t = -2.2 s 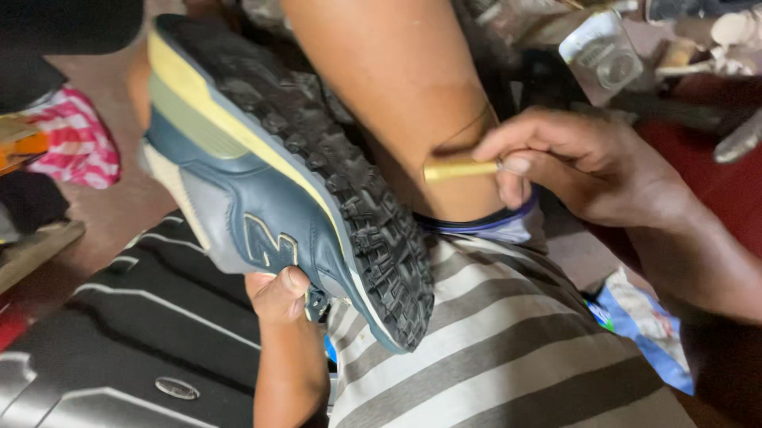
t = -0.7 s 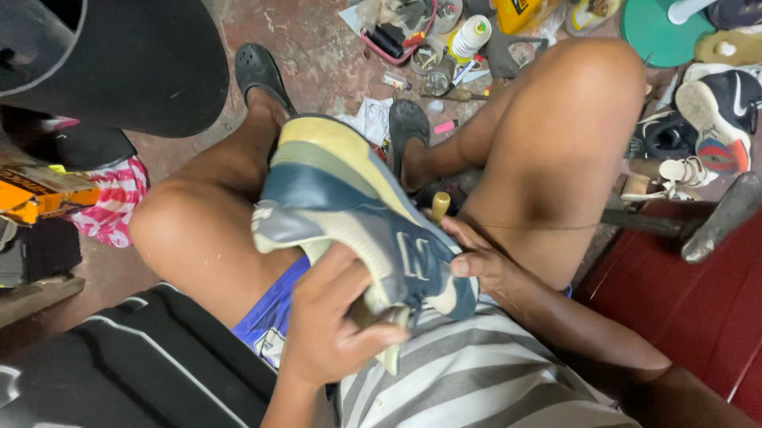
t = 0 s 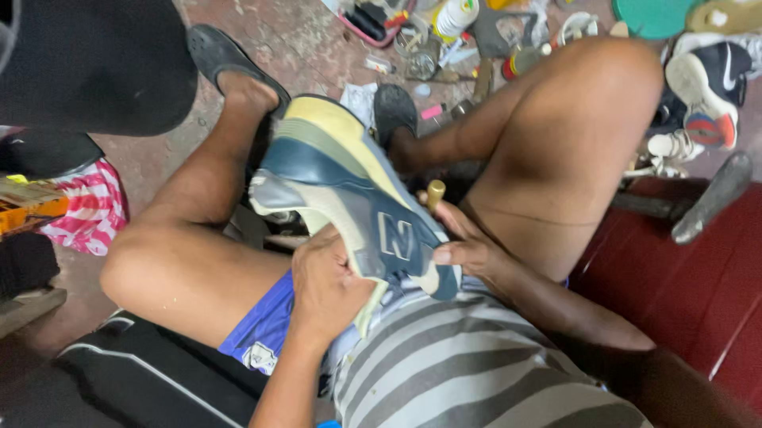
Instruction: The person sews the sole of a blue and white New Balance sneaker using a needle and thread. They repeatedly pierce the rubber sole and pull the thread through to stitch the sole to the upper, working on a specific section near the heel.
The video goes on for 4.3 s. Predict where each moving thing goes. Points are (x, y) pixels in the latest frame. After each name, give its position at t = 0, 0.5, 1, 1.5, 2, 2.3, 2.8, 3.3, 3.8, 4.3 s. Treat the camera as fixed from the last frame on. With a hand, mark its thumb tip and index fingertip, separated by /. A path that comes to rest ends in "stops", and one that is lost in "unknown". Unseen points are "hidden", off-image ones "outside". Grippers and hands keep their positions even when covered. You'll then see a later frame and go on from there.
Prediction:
blue New Balance sneaker: (351, 202) (344, 181) (332, 215) (329, 227) (330, 227) (329, 228) (329, 229) (327, 227) (362, 230) (358, 230)
stitching awl with yellow handle: (435, 196) (431, 189) (440, 214) (548, 236) (464, 292) (426, 311) (408, 309) (420, 294) (456, 286) (456, 285)
left hand: (373, 266)/(375, 250) (242, 278)/(234, 243) (358, 285)/(343, 234) (305, 305)/(308, 225) (329, 319)/(315, 226) (342, 329)/(323, 227) (353, 330)/(331, 228) (398, 314)/(373, 262) (434, 321)/(401, 274) (439, 316)/(406, 272)
right hand: (443, 255)/(409, 206) (419, 245)/(403, 197) (441, 233)/(416, 212) (541, 251)/(522, 246) (461, 316)/(438, 295) (411, 314)/(393, 305) (417, 312)/(385, 299) (456, 306)/(423, 287) (483, 293)/(458, 283) (462, 286)/(455, 281)

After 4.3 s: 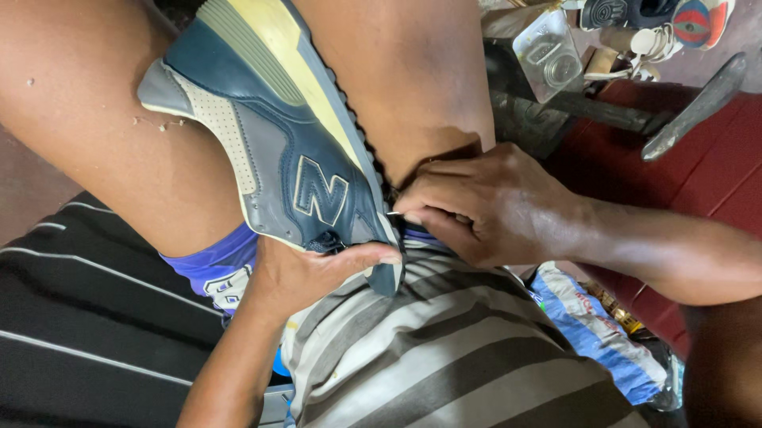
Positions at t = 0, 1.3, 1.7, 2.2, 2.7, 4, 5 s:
blue New Balance sneaker: (280, 149) (262, 155) (314, 162) (302, 139) (260, 155) (252, 175) (300, 121)
stitching awl with yellow handle: (411, 214) hidden (447, 199) (433, 201) (416, 203) (424, 210) hidden
left hand: (392, 252)/(349, 200) (382, 292)/(368, 258) (255, 214)/(269, 187) (279, 233)/(278, 213) (310, 230)/(301, 202) (297, 247)/(296, 217) (446, 193)/(443, 182)
right hand: (418, 215)/(410, 209) (439, 231)/(416, 217) (457, 202)/(442, 198) (455, 205)/(435, 201) (441, 202)/(413, 192) (446, 225)/(491, 195) (460, 239)/(473, 208)

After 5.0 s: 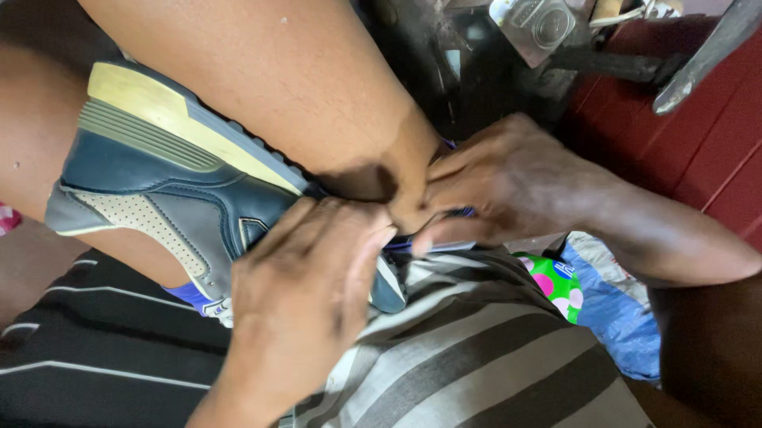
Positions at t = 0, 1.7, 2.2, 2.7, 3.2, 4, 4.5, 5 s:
blue New Balance sneaker: (208, 196) (192, 189) (206, 182) (229, 196) (236, 192) (223, 191) (233, 198) (224, 219)
stitching awl with yellow handle: hidden hidden (385, 246) (410, 216) (410, 217) (399, 218) (424, 200) (453, 178)
black sewing thread: hidden (393, 176) (408, 142) (413, 169) (417, 172) (418, 155) (414, 184) (412, 115)
left hand: (380, 227)/(375, 216) (388, 285)/(344, 145) (381, 273)/(356, 180) (302, 261)/(287, 228) (301, 270)/(293, 241) (198, 278)/(171, 289) (303, 274)/(283, 231) (296, 302)/(284, 267)
right hand: (425, 254)/(439, 215) outside (407, 226)/(378, 197) (377, 274)/(360, 185) (372, 271)/(356, 191) (365, 265)/(345, 186) (434, 272)/(400, 163) (416, 216)/(425, 212)

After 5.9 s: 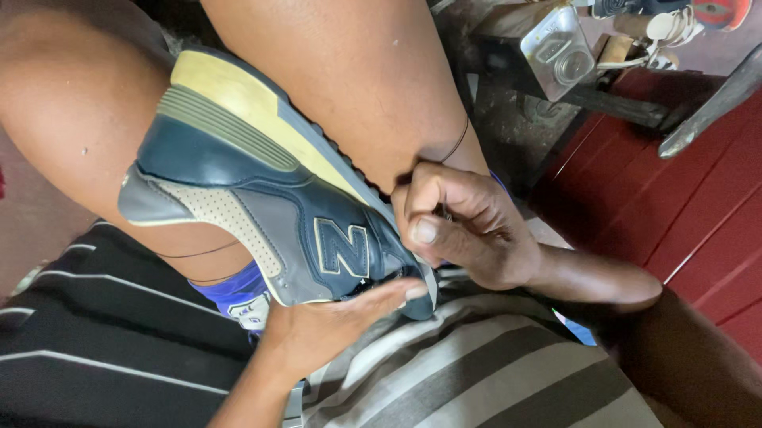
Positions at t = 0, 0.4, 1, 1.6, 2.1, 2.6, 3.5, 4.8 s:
blue New Balance sneaker: (274, 196) (260, 243) (256, 251) (244, 201) (249, 200) (260, 198) (255, 202) (252, 193)
stitching awl with yellow handle: (441, 214) (519, 157) (407, 348) (401, 264) hidden hidden hidden (415, 242)
black sewing thread: (452, 151) (445, 198) (428, 182) (428, 182) (428, 182) (428, 182) (425, 180) (438, 180)
left hand: (388, 304)/(391, 273) (359, 348)/(311, 276) (328, 381)/(274, 280) (375, 308)/(344, 264) (392, 297)/(350, 259) (383, 287)/(390, 264) (119, 300)/(128, 302) (324, 284)/(301, 241)
right hand: (425, 226)/(438, 242) (528, 168)/(487, 161) (430, 341)/(382, 334) (449, 268)/(401, 254) (431, 262)/(396, 245) (450, 252)/(410, 229) (430, 239)/(415, 232) (430, 243)/(422, 233)

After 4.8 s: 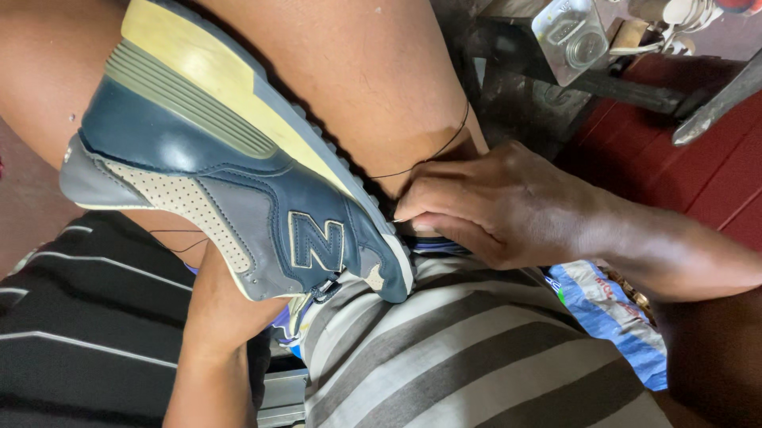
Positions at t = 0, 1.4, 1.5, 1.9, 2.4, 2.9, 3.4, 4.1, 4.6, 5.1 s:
blue New Balance sneaker: (238, 166) (243, 171) (247, 166) (235, 166) (238, 159) (247, 140) (235, 155) (249, 161) (242, 174) (240, 159)
stitching awl with yellow handle: (402, 225) hidden hidden hidden hidden (415, 232) (427, 246) (422, 275) (485, 262) (452, 249)
black sewing thread: (429, 158) (422, 161) (421, 159) (425, 169) (455, 159) (489, 147) (471, 151) (492, 162) (515, 192) (453, 294)
left hand: (309, 266)/(287, 220) (310, 262)/(301, 226) (311, 262)/(304, 228) (257, 243)/(241, 224) (446, 233)/(432, 208) (358, 249)/(342, 214) (291, 281)/(262, 245) (266, 307)/(223, 292) (352, 278)/(364, 237) (426, 303)/(418, 182)
right hand: (418, 227)/(410, 216) (418, 239)/(449, 203) (420, 235)/(456, 201) (468, 181)/(520, 165) (457, 215)/(506, 192) (405, 221)/(408, 214) (407, 242)/(387, 220) (394, 272)/(397, 252) (463, 303)/(444, 296) (410, 265)/(407, 245)

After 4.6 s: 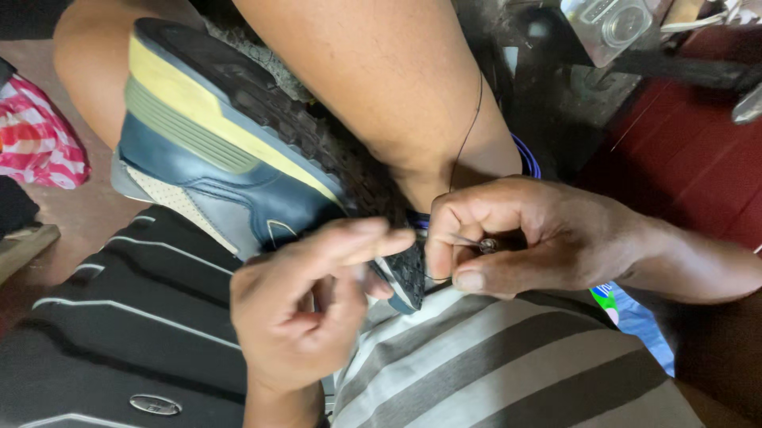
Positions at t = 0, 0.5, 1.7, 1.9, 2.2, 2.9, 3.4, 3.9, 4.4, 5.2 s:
blue New Balance sneaker: (256, 166) (255, 153) (269, 161) (243, 157) (264, 148) (253, 162) (276, 175) (277, 176) (274, 172) (261, 198)
stitching awl with yellow handle: (486, 245) (456, 233) (455, 209) (513, 217) (426, 233) (507, 191) (503, 185) (440, 218) (447, 216) (438, 216)
black sewing thread: (458, 160) (416, 265) (487, 142) (479, 161) (472, 129) (455, 171) (455, 178) (441, 146) (452, 139) (430, 135)
left hand: (357, 259)/(360, 218) (427, 283)/(408, 167) (418, 254)/(380, 158) (402, 240)/(371, 159) (433, 268)/(414, 154) (443, 267)/(399, 123) (242, 242)/(247, 236) (317, 256)/(295, 232) (90, 249)/(101, 247) (340, 294)/(320, 263)
right hand: (463, 283)/(447, 279) (414, 249)/(411, 230) (443, 239)/(438, 223) (480, 252)/(477, 250) (418, 248)/(413, 230) (541, 190)/(522, 163) (494, 206)/(454, 157) (399, 277)/(388, 181) (409, 265)/(396, 177) (414, 270)/(388, 184)

